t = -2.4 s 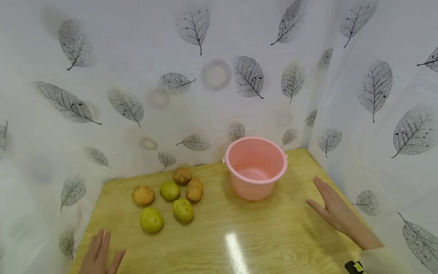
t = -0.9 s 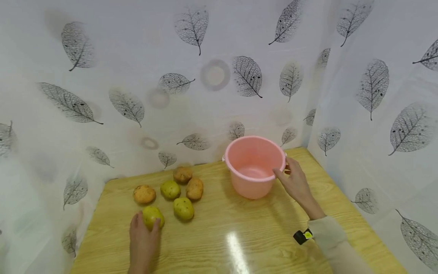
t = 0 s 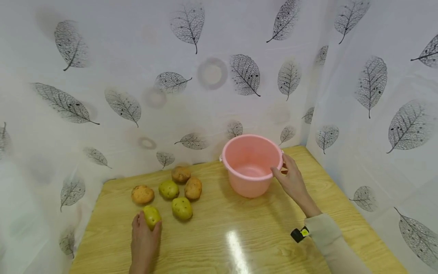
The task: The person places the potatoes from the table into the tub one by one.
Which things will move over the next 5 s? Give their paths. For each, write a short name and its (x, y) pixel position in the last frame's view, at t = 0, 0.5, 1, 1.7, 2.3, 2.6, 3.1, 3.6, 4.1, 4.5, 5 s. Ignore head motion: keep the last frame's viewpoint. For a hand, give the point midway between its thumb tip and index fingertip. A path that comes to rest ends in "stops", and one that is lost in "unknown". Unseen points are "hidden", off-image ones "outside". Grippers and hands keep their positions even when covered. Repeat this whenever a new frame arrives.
yellow-green potato: (151, 218) (151, 217) (149, 216) (146, 214) (144, 200) (145, 193) (153, 181) (169, 170) (190, 165) (206, 160) (224, 156)
left hand: (148, 218) (148, 219) (147, 217) (143, 216) (141, 200) (141, 193) (149, 180) (167, 169) (189, 163) (204, 159) (223, 156)

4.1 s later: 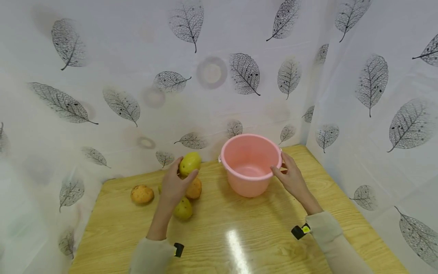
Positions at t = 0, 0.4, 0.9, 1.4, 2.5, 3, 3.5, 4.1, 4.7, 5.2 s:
yellow-green potato: (190, 164) (205, 160) (223, 156) (236, 154) (239, 170) stops
left hand: (189, 163) (204, 159) (223, 155) (237, 153) (239, 159) (232, 160) (208, 164) (176, 174) (166, 179) (169, 194)

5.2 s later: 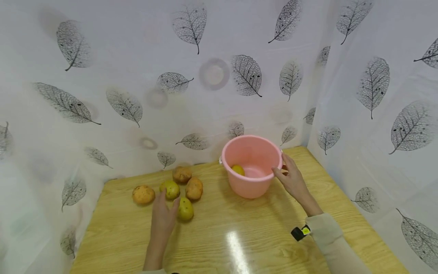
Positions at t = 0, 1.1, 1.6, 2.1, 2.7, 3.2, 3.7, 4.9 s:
yellow-green potato with dark spots: (184, 209) (183, 208) (184, 208) (184, 207) (184, 207) (183, 207) (177, 203) (170, 185)
left hand: (171, 195) (176, 207) (181, 207) (183, 207) (183, 208) (181, 207) (175, 204) (170, 185)

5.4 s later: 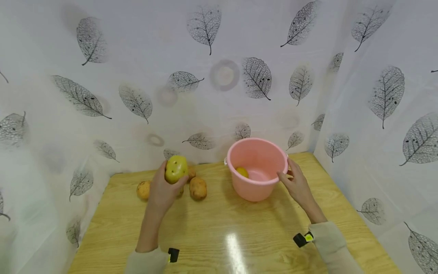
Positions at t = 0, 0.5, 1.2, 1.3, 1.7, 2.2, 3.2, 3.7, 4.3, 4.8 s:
yellow-green potato with dark spots: (176, 169) (179, 167) (205, 162) (211, 162) (233, 161) (251, 160) (256, 163) (261, 179) stops
left hand: (176, 168) (177, 165) (206, 161) (212, 160) (237, 161) (254, 162) (257, 164) (256, 167) (251, 162) (231, 161)

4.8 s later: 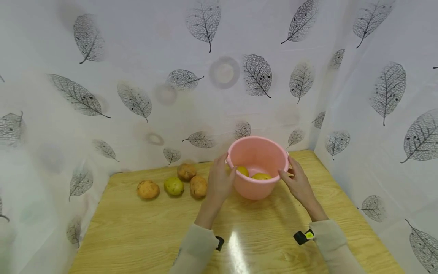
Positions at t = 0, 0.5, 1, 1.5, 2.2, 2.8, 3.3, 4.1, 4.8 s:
left hand: (231, 160) (207, 165) (185, 172) (182, 174) (188, 184) (196, 189) stops

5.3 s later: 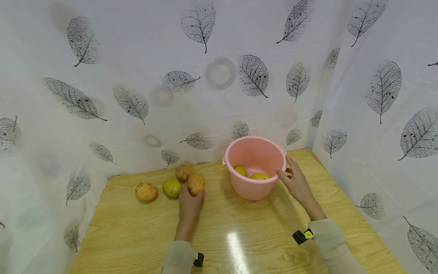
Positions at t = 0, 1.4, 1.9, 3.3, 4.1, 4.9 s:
orange-brown oblong potato: (196, 184) (186, 164) (184, 156) (202, 152) (237, 153) (255, 155)
left hand: (193, 187) (184, 166) (181, 158) (202, 154) (238, 154) (254, 156)

